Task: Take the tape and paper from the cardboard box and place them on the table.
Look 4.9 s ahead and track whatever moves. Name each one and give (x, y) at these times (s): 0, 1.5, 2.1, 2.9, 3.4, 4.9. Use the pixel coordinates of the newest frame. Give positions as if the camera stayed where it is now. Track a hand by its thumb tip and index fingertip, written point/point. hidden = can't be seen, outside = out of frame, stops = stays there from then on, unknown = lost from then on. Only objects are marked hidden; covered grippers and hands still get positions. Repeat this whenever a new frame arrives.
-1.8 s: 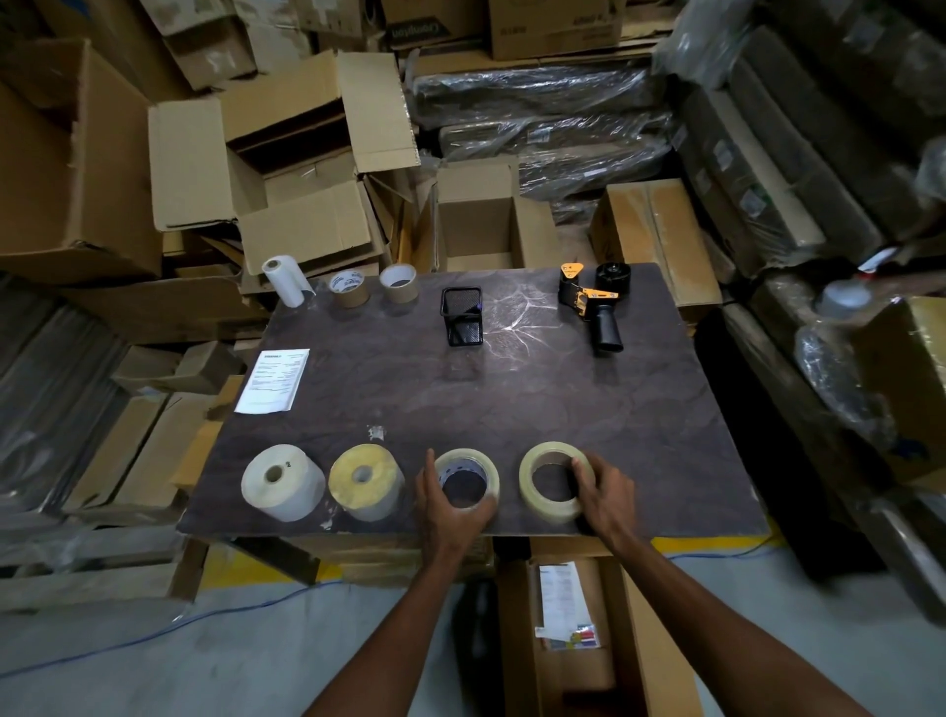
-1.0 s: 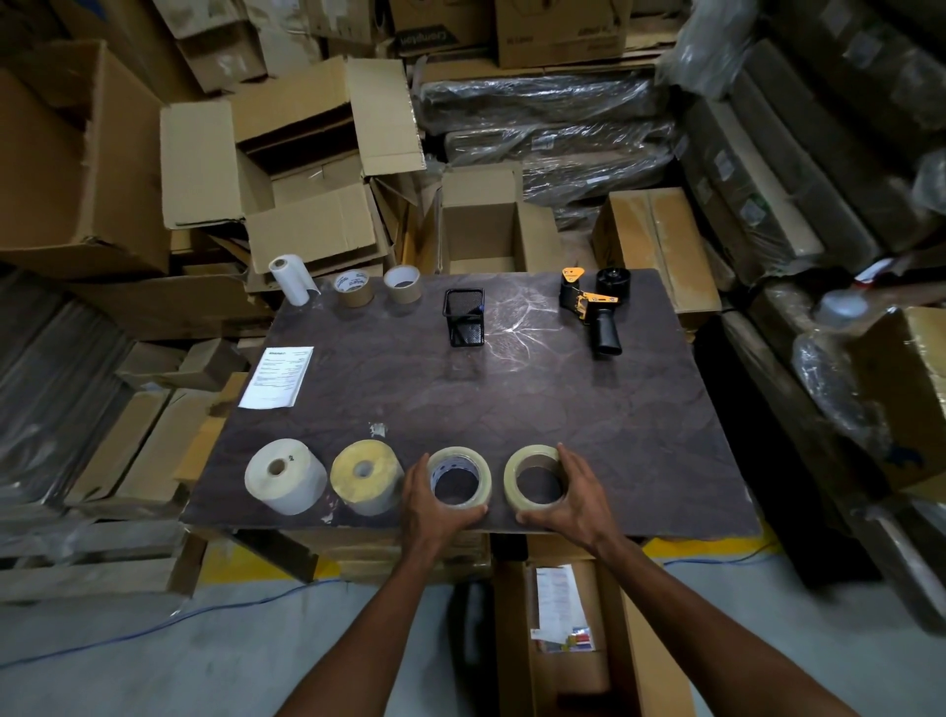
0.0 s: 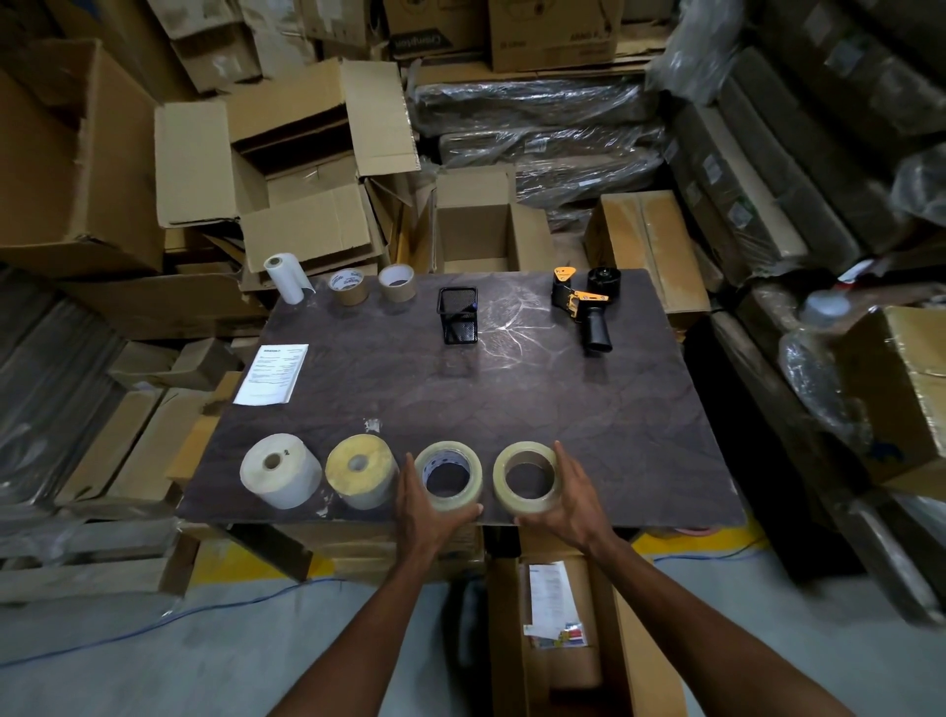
left hand: (480, 510)/(406, 460) outside/(609, 716) (582, 691)/(579, 675) (562, 652)/(549, 624) (560, 654)/(540, 610) (557, 631)/(547, 616)
right hand: (513, 522)/(558, 444) outside/(712, 690) (649, 683)/(641, 667) (586, 638)/(586, 622) (569, 628)/(567, 618) (540, 605)/(544, 597)

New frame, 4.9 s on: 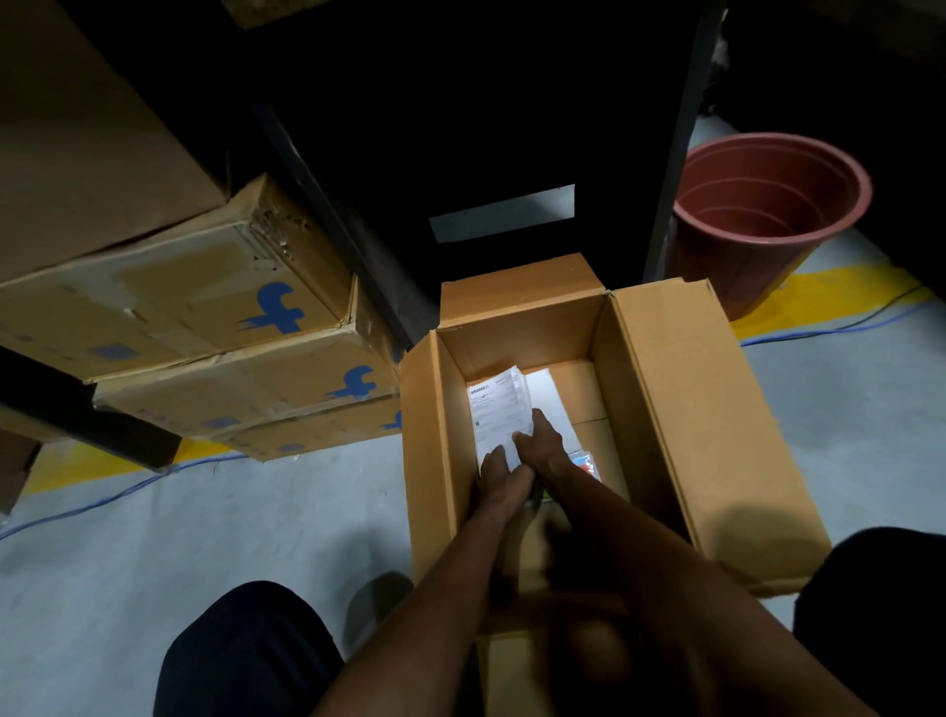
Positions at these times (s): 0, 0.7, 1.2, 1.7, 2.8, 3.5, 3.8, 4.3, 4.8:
stack of printed paper slips: (500, 415) (531, 396) (544, 381) (550, 357) hidden hidden hidden outside outside
left hand: (536, 457)/(521, 442) (519, 439)/(510, 384) (534, 425)/(528, 365) (535, 419)/(522, 350) unknown
right hand: (509, 429)/(517, 420) (550, 409)/(552, 391) (573, 392)/(557, 366) (577, 382)/(564, 343) unknown

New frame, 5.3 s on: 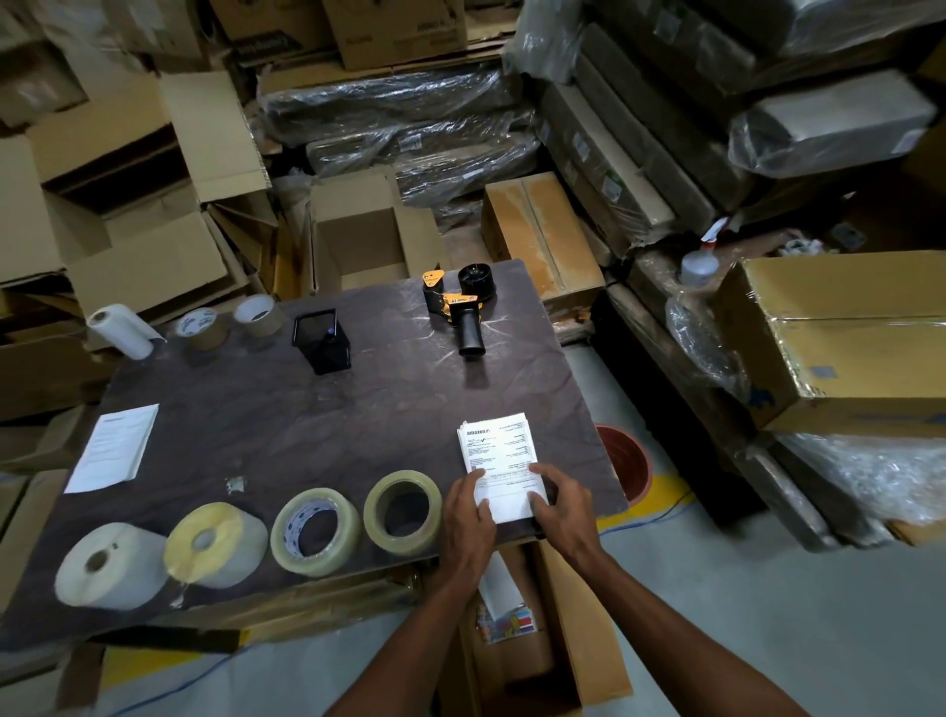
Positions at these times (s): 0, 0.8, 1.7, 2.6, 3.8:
left hand: (486, 501)/(480, 476) (499, 532)/(462, 485) (536, 667)/(502, 604) outside (507, 650)/(487, 628)
right hand: (534, 496)/(531, 472) (523, 503)/(522, 482) (581, 597)/(564, 566) outside/(582, 709) (516, 642)/(522, 615)

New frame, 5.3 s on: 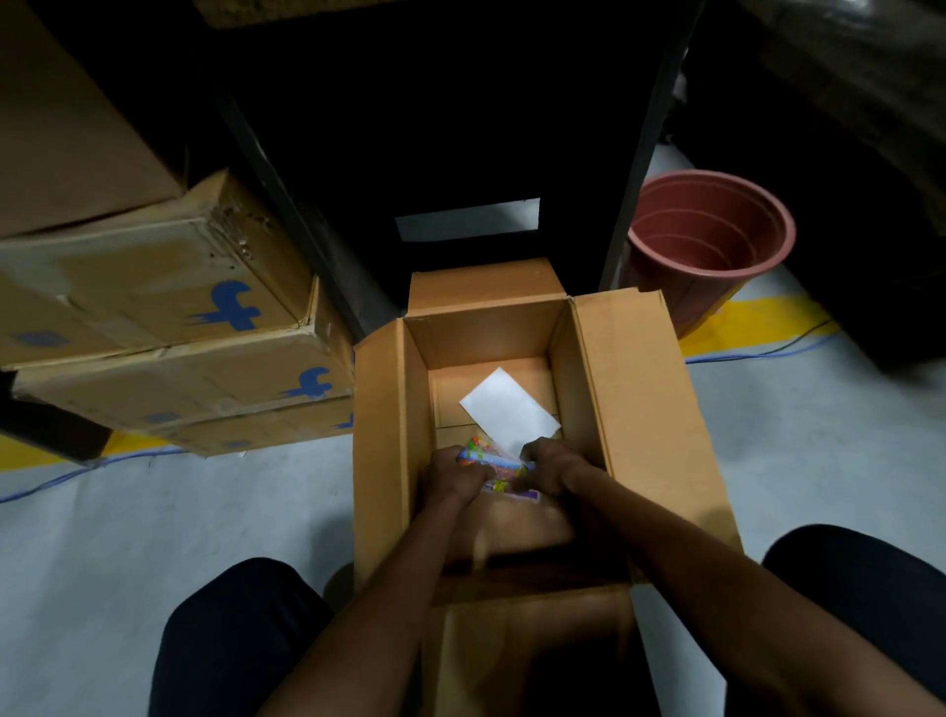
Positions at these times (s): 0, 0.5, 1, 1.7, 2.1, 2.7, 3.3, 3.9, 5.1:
single white paper sheet: (508, 411) (508, 411) (508, 411) (508, 411) (508, 411) (508, 411) (507, 403) (502, 458) outside
colorful pen packet: (500, 480) (463, 442) (463, 418) (454, 419) (450, 420) (449, 414) (439, 423) (436, 408) hidden
colorful pen packet: (498, 463) (487, 437) (500, 403) (485, 406) (480, 404) (477, 398) (465, 408) (462, 388) hidden
left hand: (498, 476)/(485, 465) (485, 423)/(480, 415) (474, 399)/(470, 395) (486, 403)/(469, 395) (477, 399)/(441, 380) (468, 393)/(463, 371) (459, 400)/(450, 378) (452, 380)/(444, 360) unknown
right hand: (507, 489)/(522, 469) (479, 452)/(481, 453) (509, 411)/(503, 410) (508, 398)/(495, 411) (511, 379)/(497, 396) (518, 379)/(506, 384) (511, 424)/(533, 386) (490, 436)/(498, 428) outside

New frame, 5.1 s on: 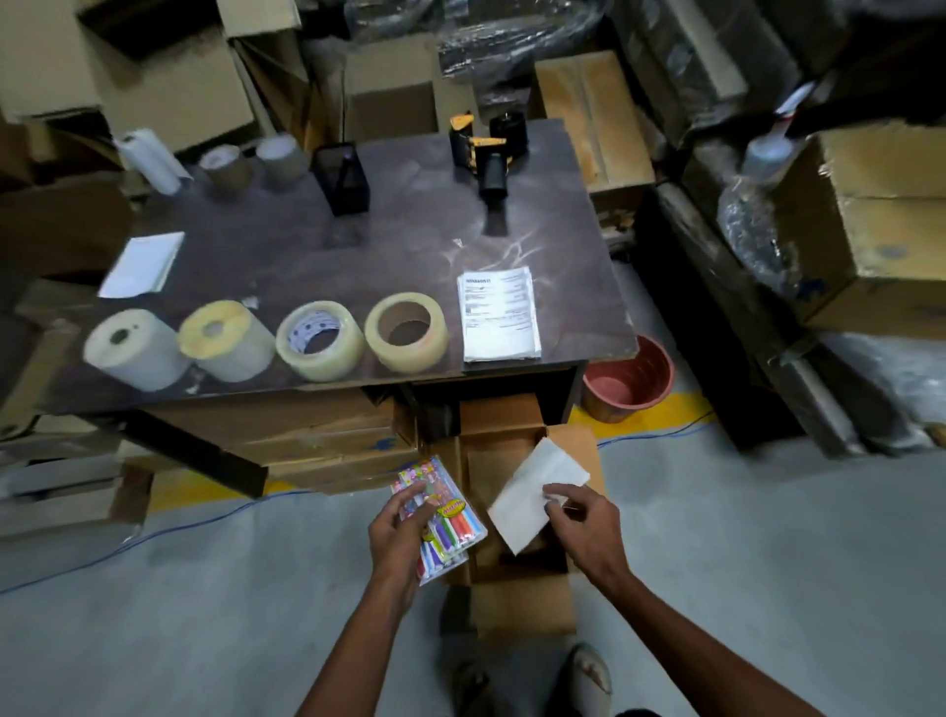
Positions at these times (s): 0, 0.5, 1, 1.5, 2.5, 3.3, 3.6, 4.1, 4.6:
single white paper sheet: (537, 494) (579, 471) (602, 452) (588, 381) (562, 313) (572, 314) stops
colorful pen packet: (429, 535) (448, 512) (473, 501) (451, 445) (435, 316) (408, 286) (360, 257) (358, 259) (367, 269)
colorful pen packet: (445, 507) (470, 480) (492, 468) (469, 413) (458, 294) (460, 267) (461, 252) (428, 241) (420, 258)
left hand: (433, 510)/(426, 492) (459, 480)/(451, 458) (482, 467)/(468, 444) (456, 406)/(444, 388) (448, 287)/(446, 274) (392, 273)/(391, 240) (347, 252)/(331, 230) (342, 256)/(346, 227) (357, 273)/(366, 242)
right hand: (551, 507)/(544, 495) (599, 483)/(637, 440) (627, 444)/(628, 431) (620, 375)/(614, 355) (582, 294)/(590, 300) (466, 267)/(471, 261) (470, 251)/(475, 242) (444, 249)/(433, 240) (433, 262)/(423, 250)

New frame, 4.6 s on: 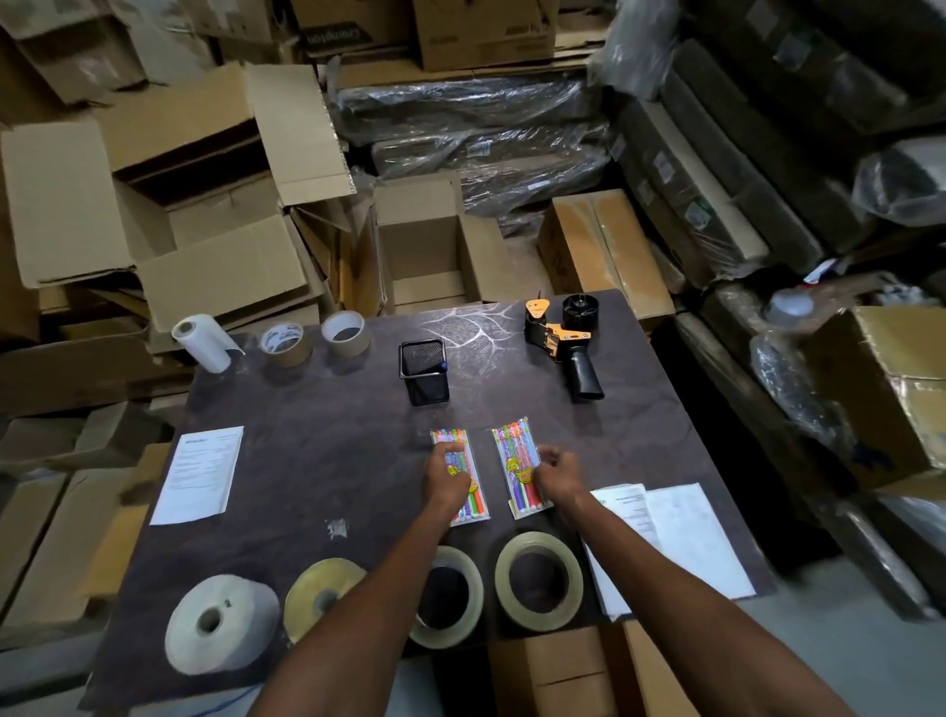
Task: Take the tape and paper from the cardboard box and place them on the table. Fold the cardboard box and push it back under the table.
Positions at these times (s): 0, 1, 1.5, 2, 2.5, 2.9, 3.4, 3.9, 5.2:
open brown cardboard box: (573, 677) (573, 677) (573, 677) (573, 677) (573, 677) (573, 677) (573, 677) (580, 675) (574, 650)
left hand: (455, 486)/(467, 455) (493, 486)/(498, 462) (517, 551)/(529, 534) (555, 643)/(559, 626) outside outside outside outside outside
right hand: (538, 474)/(525, 460) (572, 471)/(562, 465) (568, 520)/(557, 510) (606, 593)/(591, 579) outside outside outside outside outside

